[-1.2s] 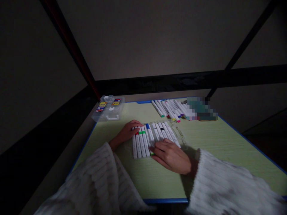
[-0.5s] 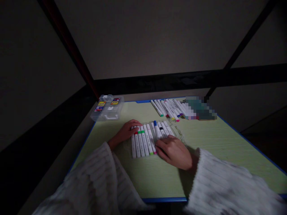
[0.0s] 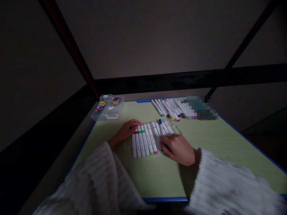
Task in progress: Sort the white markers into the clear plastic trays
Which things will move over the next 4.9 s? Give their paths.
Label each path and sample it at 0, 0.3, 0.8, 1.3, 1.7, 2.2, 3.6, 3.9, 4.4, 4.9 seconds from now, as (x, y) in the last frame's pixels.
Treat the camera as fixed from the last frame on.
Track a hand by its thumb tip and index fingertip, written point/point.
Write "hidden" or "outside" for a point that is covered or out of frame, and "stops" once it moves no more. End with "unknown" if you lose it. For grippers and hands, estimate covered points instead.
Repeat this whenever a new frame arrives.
white marker with blue cap: (163, 132) (167, 132) (173, 131) stops
left hand: (138, 126)/(143, 127) (135, 124)/(140, 125) (133, 125)/(136, 125) (130, 126)/(133, 127) (129, 127)/(132, 128) (130, 127)/(132, 129) (150, 117)/(154, 117) (147, 117)/(153, 119) (148, 118)/(153, 121) (150, 119)/(156, 121)
right hand: (162, 144)/(164, 146) (166, 141)/(166, 142) (173, 140)/(173, 139) (178, 140)/(177, 140) (175, 142)/(175, 142) (164, 154)/(169, 152) (172, 149)/(177, 152) (168, 151)/(173, 153) (169, 148)/(173, 152) (169, 147)/(172, 152)

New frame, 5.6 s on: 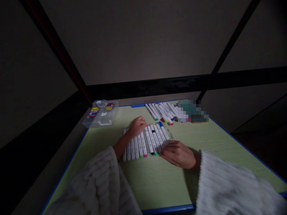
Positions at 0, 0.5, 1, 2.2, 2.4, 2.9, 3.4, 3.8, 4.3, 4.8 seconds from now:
white marker with teal end: (152, 140) (152, 139) (152, 138) (145, 139) (144, 139) (143, 140) stops
left hand: (145, 125)/(150, 127) (146, 124)/(149, 126) (149, 124)/(147, 124) (142, 122)/(143, 126) (142, 122)/(143, 125) (142, 122)/(144, 124) (142, 123)/(144, 125) (143, 120)/(145, 120) (152, 123)/(156, 118) (153, 124)/(158, 120)

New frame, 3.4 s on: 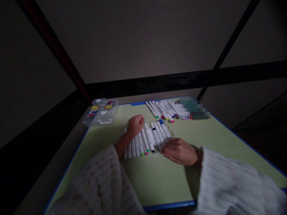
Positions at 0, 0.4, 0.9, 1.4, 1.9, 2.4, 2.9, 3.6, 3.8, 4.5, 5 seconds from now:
white marker with dark red end: (163, 135) (163, 135) (163, 135) (162, 134) (162, 133) (161, 132) (157, 133) (153, 138) stops
left hand: (142, 121)/(144, 122) (143, 118)/(146, 118) (153, 120)/(157, 116) (154, 121)/(158, 117) (155, 119)/(158, 117) (158, 121)/(157, 117) (156, 117)/(154, 116) (151, 121)/(152, 120) (151, 122)/(151, 121) (148, 123)/(150, 124) (148, 124)/(150, 124)
right hand: (163, 152)/(167, 156) (164, 153)/(168, 154) (162, 152)/(168, 156) (162, 152)/(168, 155) (162, 153)/(168, 155) (162, 153)/(168, 154) (165, 153)/(169, 154) (165, 151)/(158, 143) (166, 154)/(156, 144) stops

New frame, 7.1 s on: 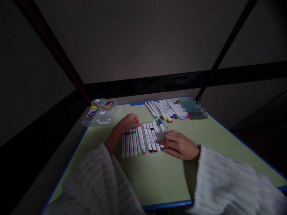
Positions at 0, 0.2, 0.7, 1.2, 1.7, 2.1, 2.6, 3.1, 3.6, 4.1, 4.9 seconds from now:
white marker with teal end: (141, 139) (140, 139) (138, 139) (134, 139) (137, 138) (139, 137) (138, 138) (139, 139) (144, 136) (153, 135) (158, 133)
left hand: (140, 126)/(138, 126) (139, 126)/(138, 125) (138, 126)/(138, 126) (138, 126)/(138, 126) (140, 124)/(142, 125) (140, 124)/(142, 124) (140, 125)/(140, 125) (140, 125)/(140, 125) (144, 120)/(143, 120) (150, 119)/(148, 120) (152, 123)/(155, 122)
right hand: (164, 151)/(158, 144) (164, 151)/(158, 145) (164, 150)/(158, 145) (165, 147)/(162, 144) (165, 136)/(169, 137) (165, 136)/(170, 138) (164, 136)/(168, 136) (166, 136)/(168, 136) (166, 136)/(168, 136) (164, 137)/(165, 139) (163, 150)/(161, 148)

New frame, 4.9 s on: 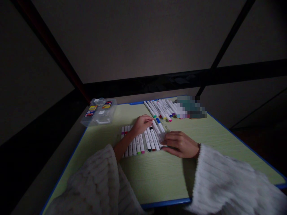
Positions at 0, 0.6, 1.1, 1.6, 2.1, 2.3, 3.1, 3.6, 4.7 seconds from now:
left hand: (152, 122)/(155, 121) (150, 123)/(157, 121) (149, 124)/(159, 127) (149, 125)/(159, 127) (149, 125)/(159, 128) (149, 124)/(158, 126) (144, 121)/(149, 120) (138, 122)/(145, 119) (116, 124)/(120, 120)
right hand: (163, 149)/(161, 146) (167, 146)/(163, 146) (169, 144)/(161, 141) (169, 145)/(161, 141) (168, 146)/(161, 142) (169, 145)/(162, 142) (166, 151)/(158, 144) (166, 151)/(158, 144) (166, 138)/(160, 129)

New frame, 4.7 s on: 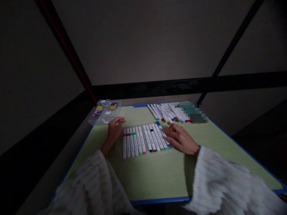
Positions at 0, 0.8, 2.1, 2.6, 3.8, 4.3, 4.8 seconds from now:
left hand: (121, 123)/(125, 120) (129, 126)/(130, 128) (130, 127)/(130, 128) (130, 126)/(131, 128) (125, 125)/(122, 130) (122, 119)/(122, 119) (123, 114)/(125, 112)
right hand: (167, 138)/(162, 130) (166, 138)/(161, 131) (167, 152)/(161, 134) (167, 151)/(160, 135) (167, 152)/(160, 135) (166, 152)/(159, 135) (165, 150)/(158, 136)

